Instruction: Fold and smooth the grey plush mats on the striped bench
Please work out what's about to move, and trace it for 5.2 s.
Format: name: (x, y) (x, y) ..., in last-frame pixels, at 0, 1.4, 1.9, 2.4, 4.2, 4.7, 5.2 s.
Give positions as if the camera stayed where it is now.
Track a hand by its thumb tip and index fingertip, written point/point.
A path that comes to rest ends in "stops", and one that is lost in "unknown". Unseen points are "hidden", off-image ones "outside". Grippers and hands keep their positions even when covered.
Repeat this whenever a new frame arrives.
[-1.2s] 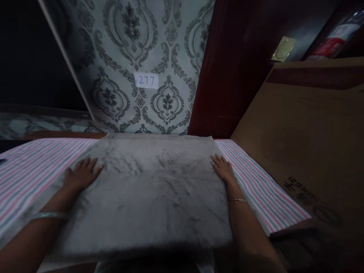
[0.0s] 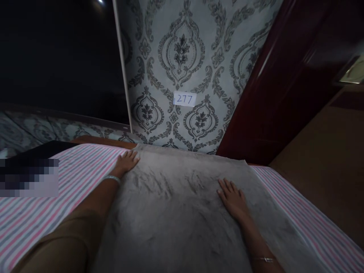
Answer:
left hand: (141, 160)/(139, 154) (80, 221)/(90, 199) (125, 256)/(135, 222) (107, 223)/(108, 202) (193, 205)/(190, 188) (141, 188)/(140, 177) (165, 182)/(163, 171)
right hand: (219, 191)/(219, 181) (221, 192)/(220, 183) (221, 191)/(221, 182) (223, 188)/(221, 180) (228, 197)/(228, 187) stops

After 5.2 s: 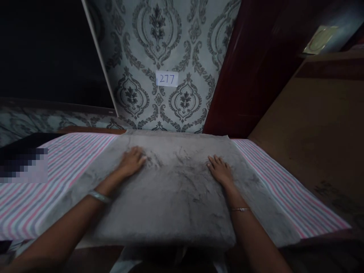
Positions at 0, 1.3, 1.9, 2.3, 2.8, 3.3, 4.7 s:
left hand: (153, 158)/(151, 149) (118, 149)/(112, 148) (211, 196)/(213, 179) (179, 205)/(186, 188) (138, 201)/(143, 183) (184, 165)/(183, 154) (185, 165)/(184, 155)
right hand: (209, 164)/(209, 158) (209, 164)/(209, 157) (218, 171)/(219, 163) (219, 172)/(219, 164) (218, 172)/(218, 164) (211, 162)/(213, 155) (228, 151)/(233, 146)

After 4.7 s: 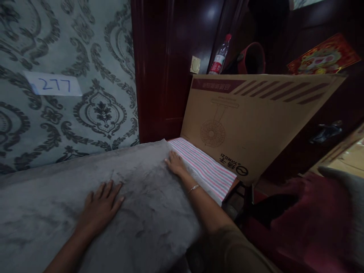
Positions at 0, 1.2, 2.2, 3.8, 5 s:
left hand: (121, 199)/(119, 185) (115, 195)/(114, 184) (120, 197)/(117, 185) (151, 197)/(145, 181) unknown
right hand: (166, 160)/(169, 153) (153, 180)/(150, 169) (157, 169)/(157, 162) (154, 176)/(155, 167) (155, 179)/(155, 171)

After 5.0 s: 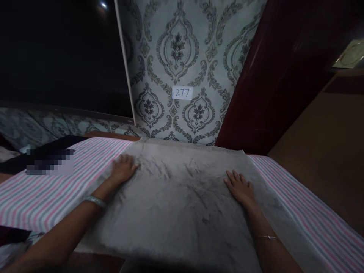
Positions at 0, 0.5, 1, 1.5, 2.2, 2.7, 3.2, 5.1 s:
grey plush mat: (185, 193) (185, 193) (185, 193) (185, 193) (185, 193) (185, 193) (188, 171) (182, 195)
right hand: (226, 179)/(227, 172) (220, 169)/(221, 163) (220, 169)/(221, 163) (220, 164)/(221, 159) unknown

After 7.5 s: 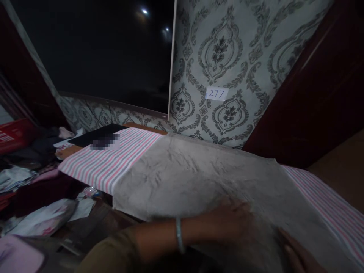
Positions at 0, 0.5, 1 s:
left hand: (253, 241)/(256, 215) (270, 261)/(270, 235) (179, 219)/(182, 192)

